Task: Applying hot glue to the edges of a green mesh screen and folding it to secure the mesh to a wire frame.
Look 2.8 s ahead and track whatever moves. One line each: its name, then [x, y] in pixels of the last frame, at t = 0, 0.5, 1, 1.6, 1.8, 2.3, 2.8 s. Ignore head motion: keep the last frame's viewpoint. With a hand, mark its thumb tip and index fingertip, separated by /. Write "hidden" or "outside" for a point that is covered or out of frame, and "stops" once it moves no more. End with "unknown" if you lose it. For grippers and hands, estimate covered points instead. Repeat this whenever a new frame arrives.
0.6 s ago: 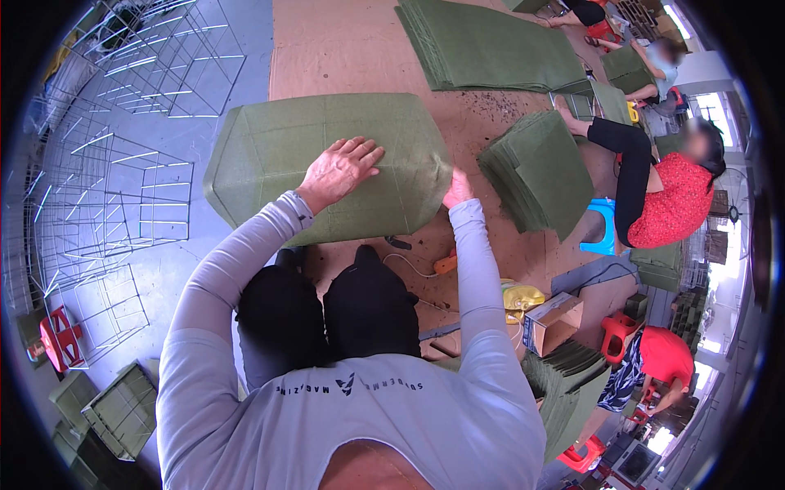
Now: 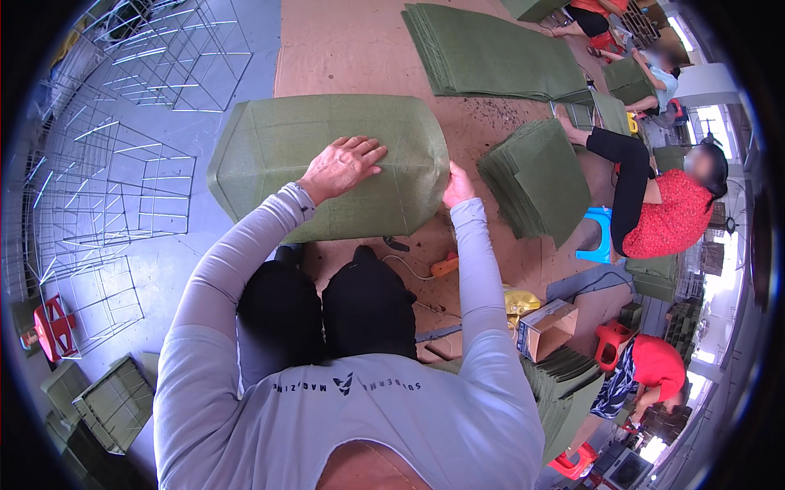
left hand: [377, 169]/[381, 146] [356, 162]/[359, 136] [220, 149]/[220, 163] [206, 145]/[213, 149] [216, 145]/[219, 158] [208, 143]/[213, 152] [210, 149]/[215, 156]
right hand: [444, 158]/[430, 157] [438, 151]/[434, 153] [445, 144]/[441, 147] [444, 144]/[438, 143] [443, 143]/[440, 146] [444, 139]/[441, 145] [443, 132]/[441, 137]

